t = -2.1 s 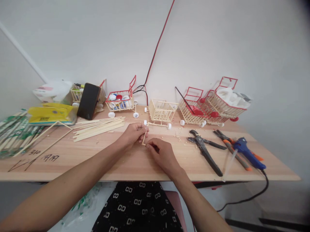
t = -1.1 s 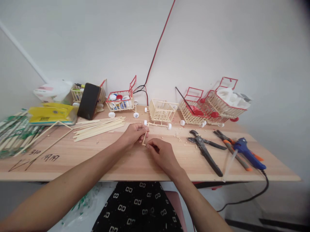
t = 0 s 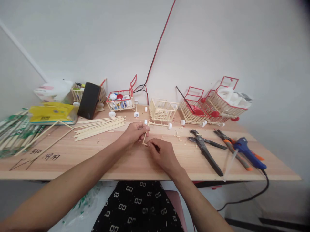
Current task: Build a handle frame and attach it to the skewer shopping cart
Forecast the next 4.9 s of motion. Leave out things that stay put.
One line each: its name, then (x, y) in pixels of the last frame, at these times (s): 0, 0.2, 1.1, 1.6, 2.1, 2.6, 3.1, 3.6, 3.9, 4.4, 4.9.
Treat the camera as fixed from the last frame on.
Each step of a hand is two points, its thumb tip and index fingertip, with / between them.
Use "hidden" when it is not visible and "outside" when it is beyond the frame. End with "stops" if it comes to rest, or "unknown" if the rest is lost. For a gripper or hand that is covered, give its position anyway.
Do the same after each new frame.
U-shaped bamboo skewer handle frame: (145, 136) (145, 136) (145, 137) (145, 137) (145, 137) (147, 139) (149, 137) (161, 126) stops
left hand: (152, 127)/(148, 132) (152, 127)/(148, 132) (151, 128)/(148, 132) (152, 129)/(148, 132) (155, 130)/(149, 136) (156, 136)/(154, 142) (155, 131)/(152, 139) (155, 130)/(153, 129) (154, 128)/(152, 131) (154, 131)/(152, 131) (153, 128)/(151, 129)
right hand: (150, 144)/(147, 149) (150, 143)/(149, 151) (148, 146)/(144, 148) (148, 146)/(144, 147) (166, 134)/(162, 139) (161, 134)/(157, 134) (161, 133)/(160, 136) (174, 128)/(172, 130) stops

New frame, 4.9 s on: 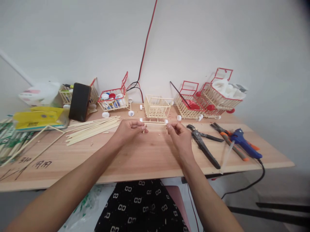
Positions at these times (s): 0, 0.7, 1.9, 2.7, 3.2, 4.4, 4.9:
U-shaped bamboo skewer handle frame: (155, 124) (155, 125) (152, 130) stops
right hand: (169, 125)/(167, 128) (168, 126)/(166, 129) (164, 132)/(162, 133) (164, 132)/(162, 135) (163, 131)/(161, 132) (165, 129)/(162, 129) (169, 129)/(165, 127)

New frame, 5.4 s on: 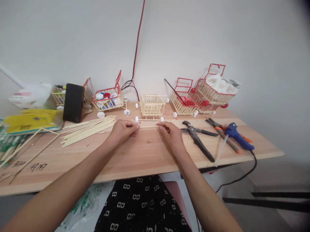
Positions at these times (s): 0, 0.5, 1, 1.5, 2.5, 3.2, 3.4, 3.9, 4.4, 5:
U-shaped bamboo skewer handle frame: (149, 127) (148, 127) (147, 125) (149, 127) (145, 123) (141, 117) (143, 121) (149, 124) (147, 119) (148, 123)
left hand: (141, 127)/(139, 131) (141, 127)/(139, 130) (140, 123)/(137, 130) (141, 124)/(140, 129) (143, 129)/(141, 130) (143, 127)/(139, 127) (144, 129)/(141, 129) (142, 129)/(143, 129) (146, 129)/(144, 128) (152, 134)/(148, 132)

